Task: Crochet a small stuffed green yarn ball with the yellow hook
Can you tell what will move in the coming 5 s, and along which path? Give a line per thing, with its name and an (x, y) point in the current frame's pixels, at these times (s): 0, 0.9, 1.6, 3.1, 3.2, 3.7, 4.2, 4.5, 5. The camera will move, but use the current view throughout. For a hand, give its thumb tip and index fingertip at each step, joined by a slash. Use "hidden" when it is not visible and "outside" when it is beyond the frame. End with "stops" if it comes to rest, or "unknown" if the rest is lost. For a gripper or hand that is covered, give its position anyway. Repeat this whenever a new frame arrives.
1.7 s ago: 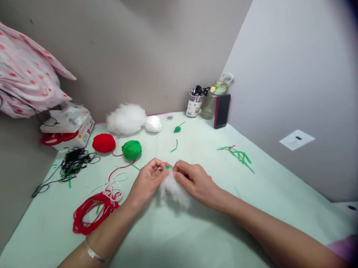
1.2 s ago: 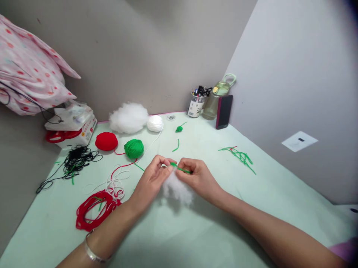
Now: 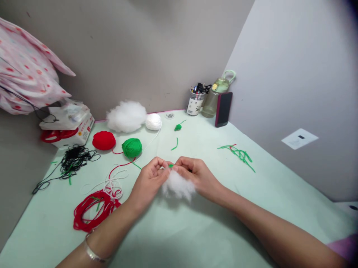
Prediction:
small tuft of white stuffing: (178, 185) (179, 183) (171, 181) (170, 168) (175, 166) (178, 169) (162, 184) (180, 175) (166, 180)
left hand: (176, 169)/(167, 170) (180, 171)/(167, 171) (171, 166)/(160, 168) (172, 175)/(165, 167) (174, 172)/(169, 167) (175, 170)/(165, 168) (171, 174)/(163, 167) (171, 164)/(169, 166) (169, 178)/(165, 167)
right hand: (172, 167)/(178, 177) (172, 166)/(180, 175) (181, 162)/(187, 165) (173, 176)/(178, 178) (177, 172)/(178, 173) (182, 172)/(181, 175) (171, 176)/(177, 181) (183, 176)/(184, 176) (175, 177)/(177, 188)

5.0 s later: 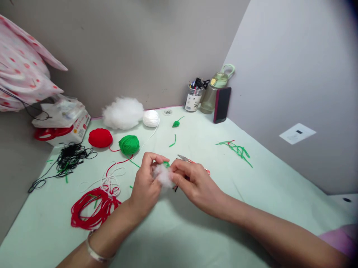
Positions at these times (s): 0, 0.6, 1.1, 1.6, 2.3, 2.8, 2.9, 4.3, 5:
small tuft of white stuffing: (163, 176) (165, 177) (169, 174) (161, 170) (167, 175) (161, 175) (165, 178) (158, 171) (165, 176)
left hand: (167, 175)/(162, 164) (164, 175)/(163, 166) (171, 164)/(165, 163) (164, 166)/(162, 162) (169, 163)/(166, 161) (167, 168)/(164, 163) (169, 167)/(165, 163) (166, 165)/(162, 163) (172, 164)/(164, 164)
right hand: (172, 174)/(174, 184) (169, 173)/(175, 181) (176, 170)/(180, 176) (168, 169)/(171, 176) (176, 171)/(183, 175) (172, 178)/(175, 183) (175, 175)/(179, 179) (169, 176)/(173, 178) (171, 164)/(178, 175)

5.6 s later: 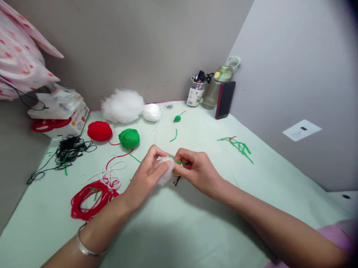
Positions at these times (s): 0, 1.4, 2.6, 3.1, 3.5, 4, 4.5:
small tuft of white stuffing: (166, 170) (160, 165) (164, 172) (165, 170) (161, 166) (167, 172) (164, 172)
right hand: (175, 166)/(182, 169) (170, 166)/(177, 174) (171, 165)/(177, 168) (169, 159)/(176, 172) (166, 164)/(180, 172) (172, 162)/(180, 170) (173, 165)/(175, 168)

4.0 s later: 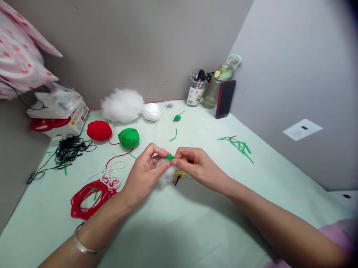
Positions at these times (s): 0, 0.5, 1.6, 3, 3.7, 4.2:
small tuft of white stuffing: (167, 171) (164, 172) (167, 165) (165, 161) (160, 165) (166, 169)
left hand: (174, 160)/(166, 158) (169, 157)/(162, 158) (164, 158)/(168, 160) (172, 161)/(165, 159) (170, 165)/(162, 158) (171, 158)/(163, 159)

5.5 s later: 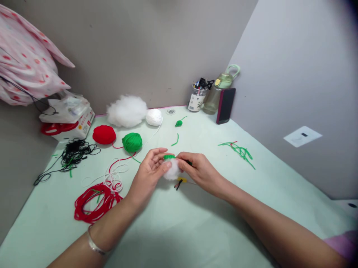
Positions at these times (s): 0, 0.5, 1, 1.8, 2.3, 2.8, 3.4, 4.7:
small green crochet piece: (169, 156) (166, 163) (172, 157) (171, 157) (169, 163) (169, 162) (173, 160) (169, 167)
small tuft of white stuffing: (172, 169) (163, 172) (167, 168) (167, 167) (164, 170) (163, 167) (166, 166) (162, 168)
left hand: (173, 160)/(167, 151) (168, 164)/(164, 158) (174, 161)/(165, 159) (175, 162)/(166, 160) (169, 163)/(164, 164) (171, 163)/(163, 163) (173, 162)/(165, 164) (174, 168)/(165, 168)
right hand: (176, 160)/(179, 171) (170, 171)/(176, 180) (174, 162)/(185, 170) (173, 161)/(183, 171) (173, 170)/(183, 176) (172, 171)/(180, 178) (172, 165)/(184, 172) (170, 175)/(182, 180)

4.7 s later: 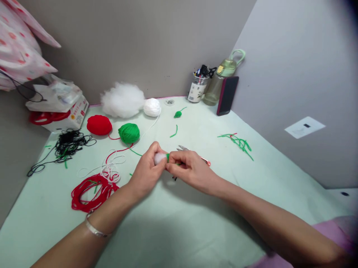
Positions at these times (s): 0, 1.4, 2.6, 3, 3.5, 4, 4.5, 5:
small green crochet piece: (168, 157) (167, 158) (170, 181) (166, 184) (166, 190) (168, 174) (161, 181) (163, 175)
small tuft of white stuffing: (160, 159) (160, 160) (158, 172) (154, 176) (163, 183) (164, 185) (161, 193) (163, 186)
left hand: (172, 159)/(163, 158) (169, 159)/(164, 159) (172, 170)/(165, 171) (164, 175)/(160, 173) (162, 186)/(171, 173) (160, 184)/(173, 167) (165, 178)/(157, 175) (170, 183)/(159, 176)
right hand: (168, 165)/(180, 171) (171, 163)/(175, 174) (186, 173)/(196, 179) (177, 173)/(174, 157) (185, 163)/(187, 172) (163, 186)/(178, 186) (163, 193)/(169, 201) (168, 181)/(173, 189)

